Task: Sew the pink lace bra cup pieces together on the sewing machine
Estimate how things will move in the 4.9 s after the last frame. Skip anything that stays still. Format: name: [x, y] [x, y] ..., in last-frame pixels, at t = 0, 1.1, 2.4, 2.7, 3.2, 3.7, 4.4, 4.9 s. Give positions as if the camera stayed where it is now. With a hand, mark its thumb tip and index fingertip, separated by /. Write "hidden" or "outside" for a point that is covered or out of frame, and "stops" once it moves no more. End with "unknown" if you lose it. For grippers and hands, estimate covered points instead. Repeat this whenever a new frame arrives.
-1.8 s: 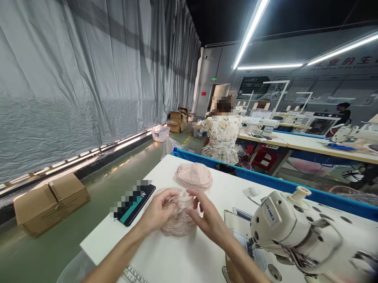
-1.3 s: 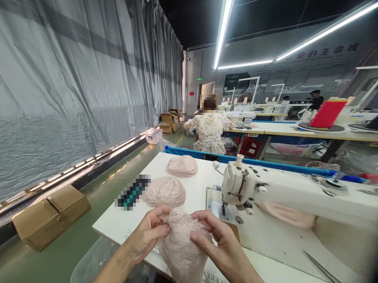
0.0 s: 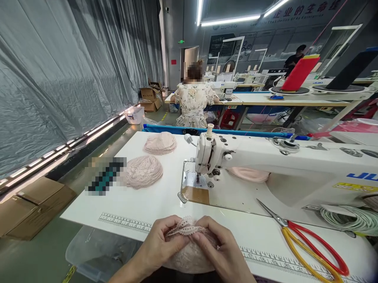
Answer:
pink lace cup piece: [187, 248] [197, 252] [188, 251] [187, 251] [192, 258] [206, 281] outside outside
left hand: [191, 236]/[193, 234] [184, 252]/[192, 227] [181, 258]/[192, 233] [182, 261]/[192, 234] [193, 253]/[191, 268] [217, 267]/[217, 263] outside [254, 281]/outside
right hand: [194, 230]/[195, 239] [203, 237]/[215, 253] [194, 238]/[207, 249] [192, 240]/[191, 235] [193, 263]/[200, 263] [210, 254]/[219, 276] [240, 274]/outside [302, 240]/[299, 237]

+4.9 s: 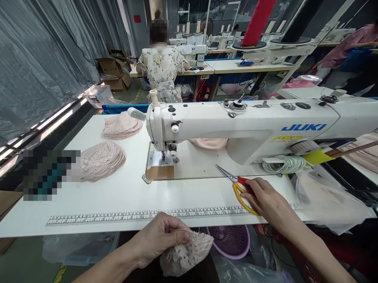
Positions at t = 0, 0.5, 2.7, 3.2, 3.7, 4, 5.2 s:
pink lace cup piece: [187, 252] [182, 251] [174, 256] [174, 251] [173, 245] [174, 209] [86, 172]
red and yellow scissors: [243, 189] [241, 239] hidden [231, 227] [247, 198] [259, 191] [259, 191]
left hand: [196, 236]/[196, 242] [188, 242]/[190, 240] [181, 247]/[183, 247] [182, 237]/[185, 243] [179, 226]/[185, 233] [164, 193]/[173, 188] [101, 193]/[114, 177]
right hand: [243, 189]/[243, 186] [244, 263]/[234, 216] unknown

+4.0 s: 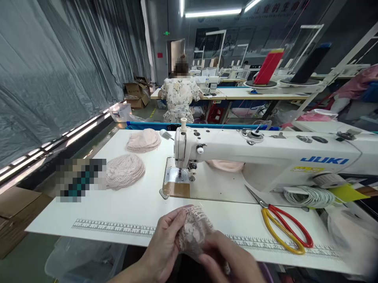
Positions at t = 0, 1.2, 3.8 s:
pink lace cup piece: [194, 230] [119, 179] [158, 200]
pink lace cup piece: hidden [253, 205] [203, 209]
left hand: [188, 210]/[194, 207] [135, 201]/[144, 188] [241, 173]/[243, 169]
right hand: [204, 253]/[206, 256] [223, 200]/[226, 207] [276, 170]/[278, 187]

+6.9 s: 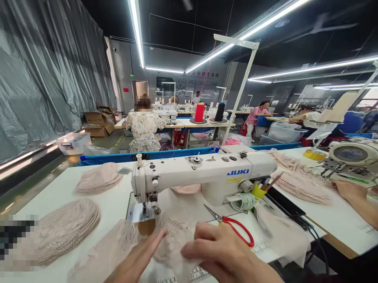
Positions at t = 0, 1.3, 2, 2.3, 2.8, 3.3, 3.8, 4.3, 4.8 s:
pink lace cup piece: [176, 245] [166, 237] stops
sheer pink mesh piece: [180, 236] outside outside outside outside outside outside outside outside
right hand: [195, 249]/[185, 258] [152, 264]/outside [149, 272]/outside outside outside outside [138, 278]/outside [145, 277]/outside outside

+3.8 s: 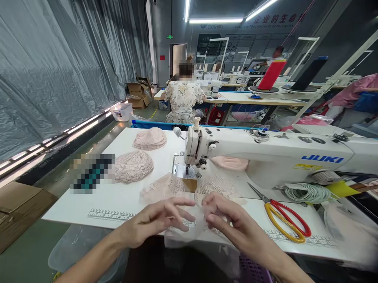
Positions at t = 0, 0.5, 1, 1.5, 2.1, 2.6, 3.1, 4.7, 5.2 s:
pink lace cup piece: [164, 189] [164, 189] [164, 189] [159, 189] [176, 195] [172, 200] [172, 197] [179, 189] [177, 178]
pink lace cup piece: [216, 189] [216, 189] [216, 189] [219, 199] [231, 181] stops
sheer pink mesh piece: [157, 191] [157, 191] [157, 191] [153, 192] [173, 199] [164, 205] [164, 204] [175, 199] [169, 173]
sheer pink mesh piece: [195, 232] [200, 252] [232, 250] [219, 206] [241, 194] stops
left hand: [172, 218]/[183, 229] [205, 230]/[205, 235] [229, 246]/[218, 253] [190, 189]/[199, 181] [171, 194]/[172, 198] [185, 180]/[183, 185] [184, 175]/[182, 178] [188, 180]/[189, 174] unknown
right hand: [207, 213]/[212, 227] [205, 215]/[203, 219] [239, 248]/[248, 259] [220, 179]/[220, 181] [197, 195]/[188, 194] [190, 205]/[184, 204] [194, 182]/[189, 186] [192, 186]/[188, 183] [190, 189]/[188, 179]

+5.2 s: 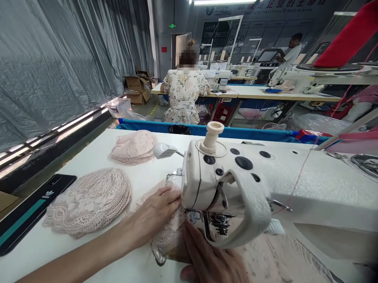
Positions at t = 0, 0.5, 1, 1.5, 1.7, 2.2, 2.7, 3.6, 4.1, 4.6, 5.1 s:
pink lace cup piece: [165, 220] [161, 212] [160, 209] [159, 207] [159, 204] [157, 202] [172, 230] [170, 229] stops
sheer pink mesh piece: [155, 206] [147, 208] [146, 207] [145, 206] [146, 203] [144, 201] [160, 213] [158, 214] [156, 215] stops
right hand: [186, 262]/[184, 229] [190, 271]/[187, 244] [192, 270]/[186, 241] [188, 270]/[184, 246] [187, 272]/[184, 242] [183, 273]/[182, 231] [191, 263]/[190, 229] outside/[191, 264] [195, 266]/[190, 273] outside/[184, 271] [195, 273]/[184, 271]

